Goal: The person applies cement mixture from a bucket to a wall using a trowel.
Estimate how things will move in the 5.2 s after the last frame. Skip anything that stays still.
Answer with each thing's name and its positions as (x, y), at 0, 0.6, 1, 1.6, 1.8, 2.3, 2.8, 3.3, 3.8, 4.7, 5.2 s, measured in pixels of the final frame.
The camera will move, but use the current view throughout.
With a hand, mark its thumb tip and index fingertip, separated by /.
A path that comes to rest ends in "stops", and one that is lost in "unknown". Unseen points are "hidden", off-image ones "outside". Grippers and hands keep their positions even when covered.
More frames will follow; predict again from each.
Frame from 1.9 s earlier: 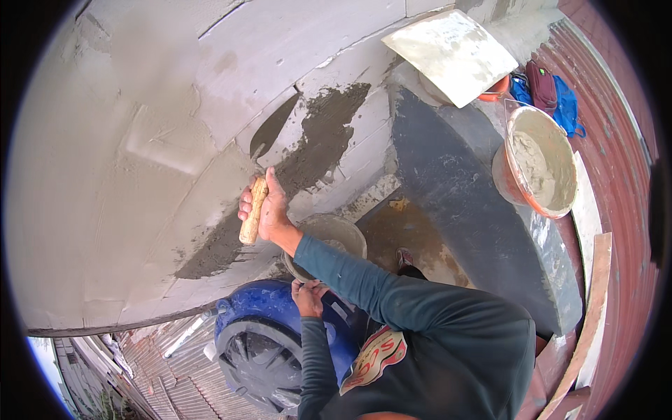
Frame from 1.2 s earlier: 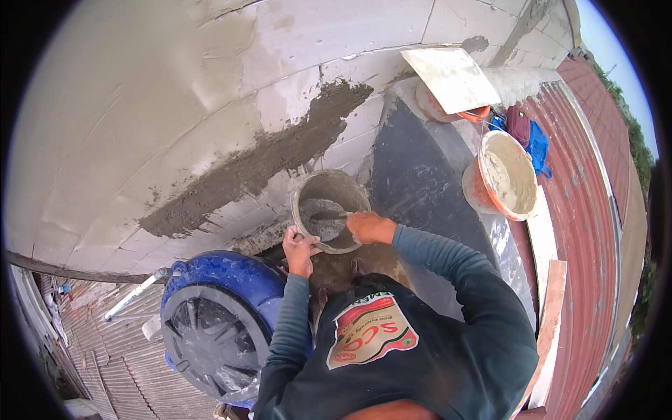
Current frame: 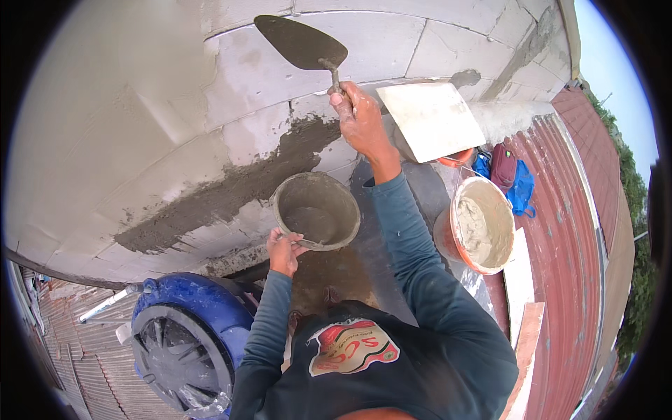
wooden-handled trowel: (323, 58) (354, 75) (340, 72) (336, 86) (343, 145) (343, 225) (322, 230) (319, 236) (320, 235) (309, 230) (312, 228)
grey cement bucket: (316, 211) (336, 200) (332, 192) (336, 189) (331, 201) (329, 232) (312, 238) (308, 241) (310, 241) (297, 235) (300, 234)
white square tile board: (432, 120) (432, 120) (432, 120) (432, 120) (432, 120) (432, 120) (427, 118) (422, 119) (422, 124) (541, 285) (519, 289)
left hand: (296, 236)/(287, 228) (318, 219)/(310, 214) (319, 213)/(309, 207) (321, 211)/(311, 205) (311, 224)/(301, 218) (301, 262)/(294, 248) (287, 266)/(279, 254) (286, 271)/(278, 259) (285, 272)/(278, 260) (269, 260)/(264, 246) (275, 263)/(270, 251)
right hand: (332, 96)/(334, 93) (376, 84)/(378, 75) (370, 84)/(371, 76) (368, 101)/(369, 90) (370, 159)/(375, 151) (428, 126)/(436, 120) (464, 132)/(461, 140) (478, 128)/(468, 144) (484, 129)/(477, 130) (546, 333)/(546, 335) (542, 292)/(538, 298)

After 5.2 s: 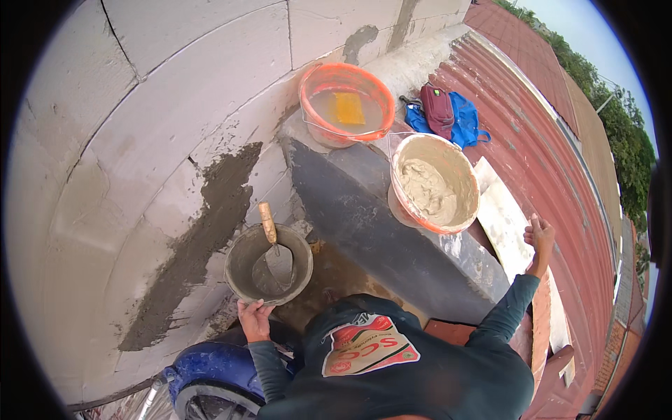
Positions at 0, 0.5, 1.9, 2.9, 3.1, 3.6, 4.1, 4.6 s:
wooden-handled trowel: (277, 254) (287, 268) (289, 288) (289, 292) (283, 276) (285, 249) (295, 297) (283, 302)
grey cement bucket: (269, 265) (283, 281) (277, 308) (279, 294) (282, 290) (282, 275) (276, 287) (261, 289)
left hand: (259, 301)/(249, 293) (281, 317)/(270, 313) (284, 335)/(271, 333) (282, 324)/(270, 319) (286, 322)/(273, 317) (293, 309)/(279, 306) (282, 326)/(266, 321) (261, 322)/(248, 318)
right hand: (530, 217)/(528, 224) (357, 116)/(353, 106) (305, 264)/(286, 253) (315, 296)/(311, 290) (307, 281)/(305, 276) (306, 255)/(303, 250) (309, 287)/(313, 292) (297, 307)/(300, 311)

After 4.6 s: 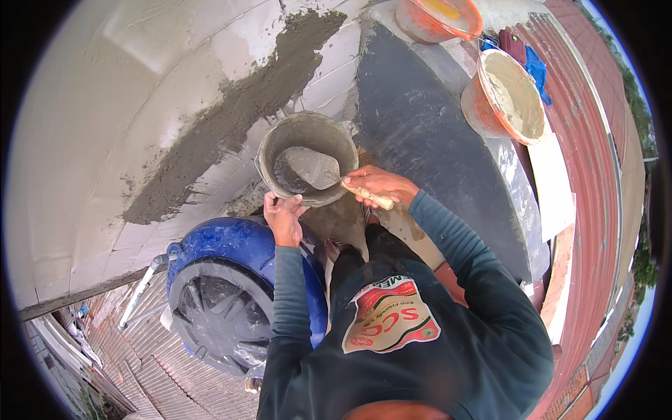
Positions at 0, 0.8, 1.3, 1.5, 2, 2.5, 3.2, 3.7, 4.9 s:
wooden-handled trowel: (330, 175) (379, 69) (320, 69) (321, 150) (347, 63) (332, 52) (347, 61) (337, 61) (325, 137)
grey cement bucket: (307, 160) (295, 158) (280, 164) (291, 146) (285, 167) (283, 185) (288, 173) (285, 181) (309, 146)
left hand: (297, 198)/(283, 191) (277, 198)/(264, 187) (272, 194)/(260, 185) (276, 180)/(264, 173) (271, 203)/(258, 195) (270, 221)/(257, 213) (274, 208)/(260, 200) (273, 218)/(260, 209) (298, 182)/(287, 173)
right hand: (345, 182)/(345, 190) (357, 82)/(353, 81) (291, 114)/(304, 99) (335, 174)/(336, 163) (346, 72)/(334, 74) (337, 64)/(322, 65) (345, 73)/(333, 79) (337, 71)/(320, 72) (339, 160)/(339, 157)

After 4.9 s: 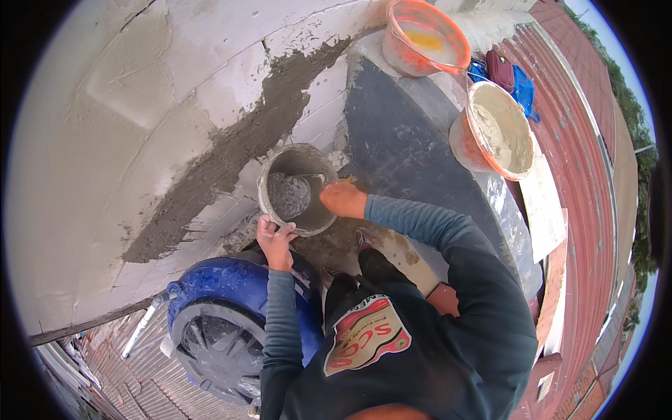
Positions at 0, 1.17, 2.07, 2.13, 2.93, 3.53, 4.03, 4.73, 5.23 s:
wooden-handled trowel: (315, 178) (325, 201) (392, 133) (388, 131) (305, 193) (304, 71) (274, 66) (276, 82) (305, 189)
grey cement bucket: (299, 190) (300, 192) (292, 205) (286, 206) (271, 184) (270, 230) (263, 231) (262, 232) (276, 203)
left hand: (291, 225)/(280, 217) (292, 229)/(279, 220) (276, 235)/(262, 227) (274, 243)/(260, 235) (262, 219)/(249, 212) (261, 267)/(248, 261) (260, 268)/(247, 263) (261, 265)/(248, 260) (270, 240)/(256, 235)
right hand: (329, 201)/(330, 198) (350, 204)/(344, 213) (384, 156)/(374, 151) (375, 147)/(368, 143) (308, 208)/(315, 200) (310, 88)/(297, 93) (277, 84)/(260, 97) (278, 95)/(260, 104) (324, 205)/(333, 206)

